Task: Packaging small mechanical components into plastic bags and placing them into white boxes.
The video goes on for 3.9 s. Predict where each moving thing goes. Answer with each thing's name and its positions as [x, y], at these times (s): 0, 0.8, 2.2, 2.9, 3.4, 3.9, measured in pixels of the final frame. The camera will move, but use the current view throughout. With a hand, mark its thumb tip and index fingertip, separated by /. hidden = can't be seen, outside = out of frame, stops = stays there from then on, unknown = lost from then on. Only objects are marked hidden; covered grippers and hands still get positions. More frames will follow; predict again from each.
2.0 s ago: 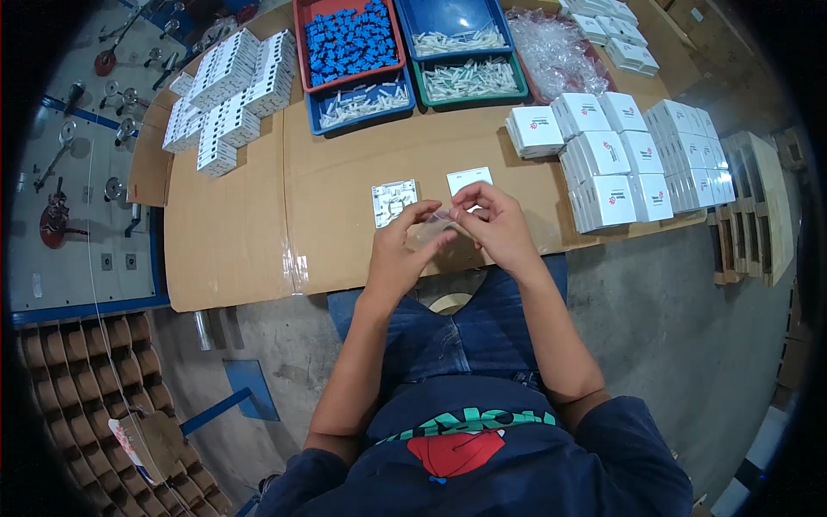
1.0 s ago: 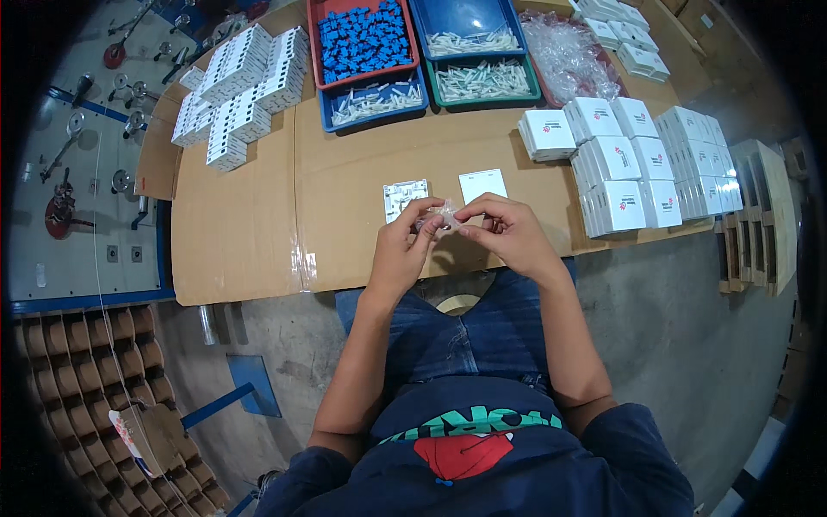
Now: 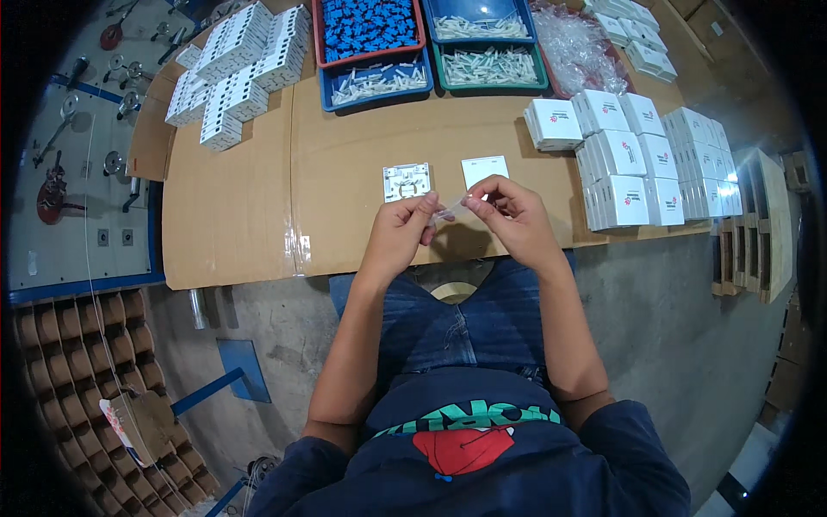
small clear plastic bag: [446, 212] [446, 224] [464, 206] [482, 226] [487, 225] [476, 218]
small white plastic pin: hidden hidden hidden hidden [490, 33] [510, 22]
left hand: [433, 197]/[444, 211] [444, 193]/[466, 212] [471, 208]/[470, 195] [494, 233]/[485, 211] [498, 236]/[485, 214] [491, 226]/[479, 204]
right hand: [469, 205]/[470, 202] [471, 208]/[454, 196] [487, 162]/[484, 157] [497, 30]/[501, 31] [491, 32]/[497, 32] [508, 23]/[510, 25]

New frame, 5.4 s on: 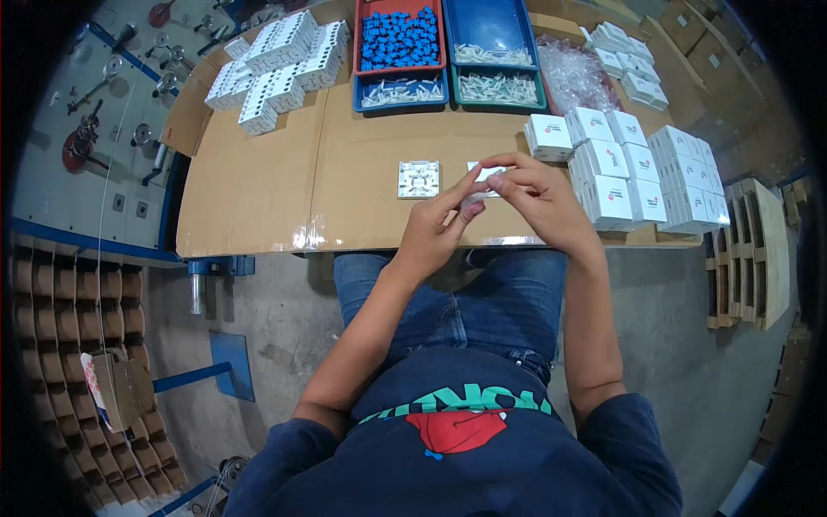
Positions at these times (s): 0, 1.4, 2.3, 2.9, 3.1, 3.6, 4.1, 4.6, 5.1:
small clear plastic bag: [473, 202] [460, 204] [396, 200] [400, 203] [400, 203] [401, 197] [434, 194] [431, 177] [450, 153]
small white plastic pin: [481, 185] [469, 193] hidden hidden hidden hidden hidden hidden [441, 158]
thin white plastic stick: hidden hidden hidden hidden [428, 88] [417, 153] [430, 180] hidden hidden
left hand: [478, 208]/[481, 171] [478, 220]/[460, 187] [411, 199]/[395, 188] [414, 203]/[393, 192] [415, 202]/[394, 192] [417, 195]/[396, 182] [451, 198]/[431, 175] [451, 186]/[430, 158] [444, 171]/[430, 147]
right hand: [495, 184]/[484, 184] [474, 207]/[473, 205] [440, 122]/[440, 122] [431, 90]/[431, 88] [432, 88]/[432, 86] [429, 151]/[426, 147] [439, 176]/[443, 172] [446, 179]/[445, 168] [461, 162]/[458, 158]

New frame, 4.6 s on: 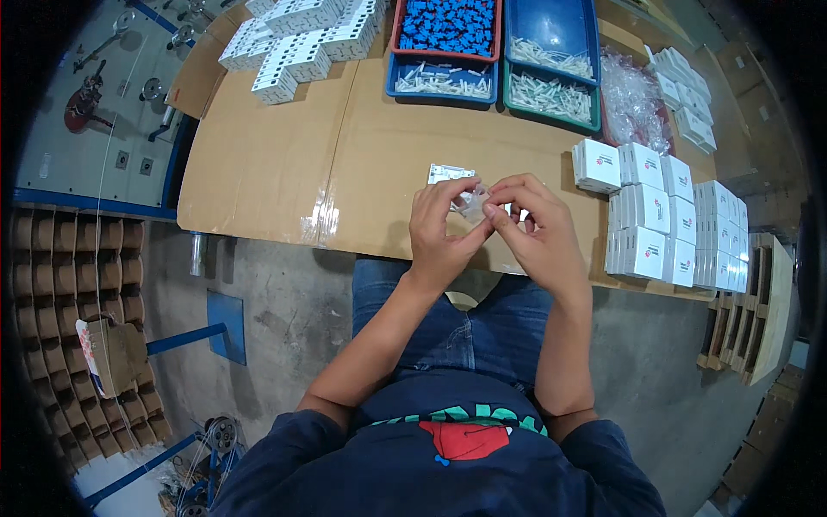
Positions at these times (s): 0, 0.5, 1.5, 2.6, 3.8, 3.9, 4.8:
small clear plastic bag: [472, 204] [498, 181] [499, 186] [481, 198] [458, 196] [456, 193] [485, 194]
small white plastic peg: hidden hidden hidden hidden hidden [556, 93] [501, 184]
left hand: [490, 215]/[474, 181] [487, 202]/[475, 166] [478, 195]/[484, 191] [490, 214]/[482, 182] [475, 209]/[459, 183] [474, 206]/[457, 176] [500, 207]/[490, 171]
right hand: [490, 214]/[489, 199] [509, 197]/[506, 189] [511, 199]/[509, 195] [493, 204]/[487, 198] [555, 101]/[557, 102] [557, 94]/[560, 96] [513, 185]/[517, 179]

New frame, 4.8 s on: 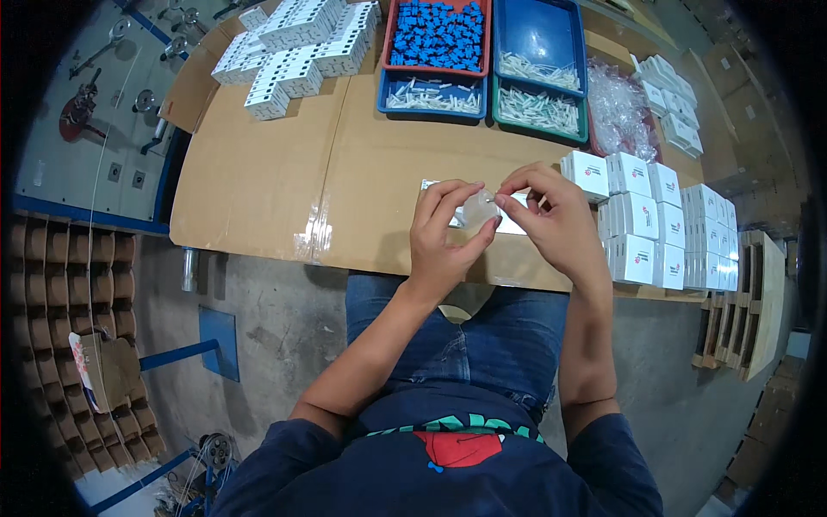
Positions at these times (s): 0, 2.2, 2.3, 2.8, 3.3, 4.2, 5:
small clear plastic bag: [477, 209] [471, 217] [472, 224] [460, 233] [479, 203] [501, 215] [510, 194]
small white plastic pin: hidden hidden hidden [536, 79] [557, 86] [507, 202] hidden
left hand: [491, 222]/[481, 186] [486, 224]/[468, 199] [486, 234]/[471, 211] [475, 240]/[462, 217] [495, 213]/[479, 187] [519, 222]/[503, 192] [507, 219]/[496, 194]
right hand: [504, 200]/[508, 194] [549, 122]/[544, 123] [556, 93]/[554, 92] [537, 79]/[540, 79] [570, 89]/[561, 92] [521, 204]/[519, 199] [533, 191]/[524, 190]

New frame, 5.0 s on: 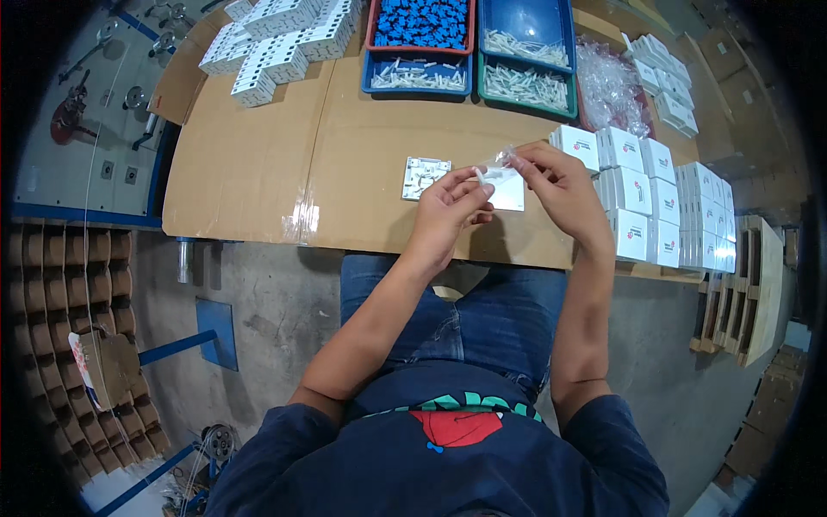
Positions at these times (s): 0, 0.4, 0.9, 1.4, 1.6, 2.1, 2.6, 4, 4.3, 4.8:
small clear plastic bag: [495, 169] [492, 169] [491, 170] [487, 168] [486, 171] [482, 171] [475, 173] [400, 189] stops
left hand: [491, 194]/[481, 171] [472, 177]/[485, 177] [475, 180]/[476, 171] [474, 182]/[475, 171] [476, 182]/[477, 173] [473, 179]/[476, 173] [485, 188]/[456, 151] [417, 188]/[395, 172] stops
right hand: [518, 165]/[509, 164] [517, 167]/[507, 169] [507, 180]/[507, 172] [501, 176]/[500, 171] [498, 176]/[491, 169] [495, 176]/[491, 171] [488, 177]/[485, 170] [468, 90]/[467, 89] stops

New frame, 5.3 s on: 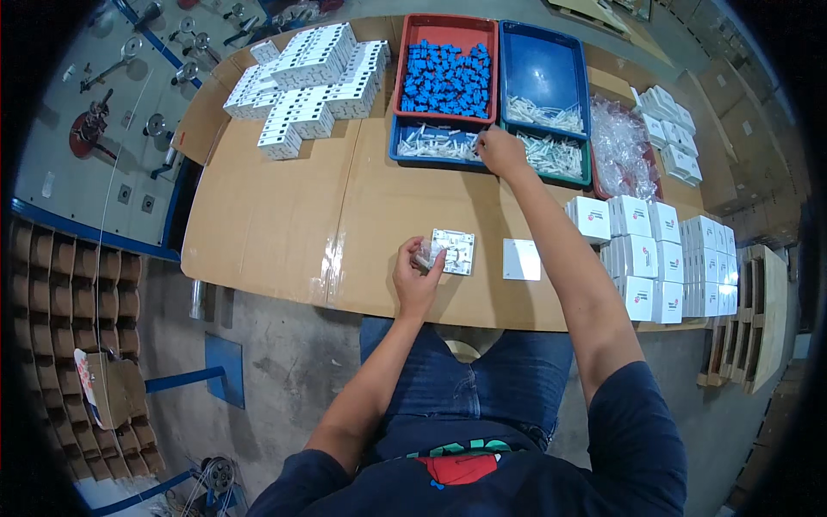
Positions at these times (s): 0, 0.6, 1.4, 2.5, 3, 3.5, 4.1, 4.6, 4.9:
small clear plastic bag: [428, 253] [442, 256] [493, 281] [512, 301] [522, 305] [530, 292] [569, 277] [554, 282] [536, 291]
thin white plastic stick: [476, 145] [485, 231] [498, 278] hidden hidden [531, 288] [569, 283] [556, 288] [536, 298]
left hand: [443, 253]/[422, 239] [462, 255]/[438, 233] [514, 284]/[495, 254] [505, 284]/[509, 270] [515, 291]/[515, 280] [524, 281]/[525, 270] [559, 269]/[558, 254] [544, 276]/[546, 264] [523, 283]/[524, 272]
right hand: [480, 147]/[483, 147] [503, 241]/[499, 236] [512, 281]/[518, 269] [535, 300]/[529, 283] [546, 304]/[545, 293] [550, 283]/[548, 273] [584, 272]/[585, 267] [573, 274]/[575, 269] [557, 281]/[560, 276]

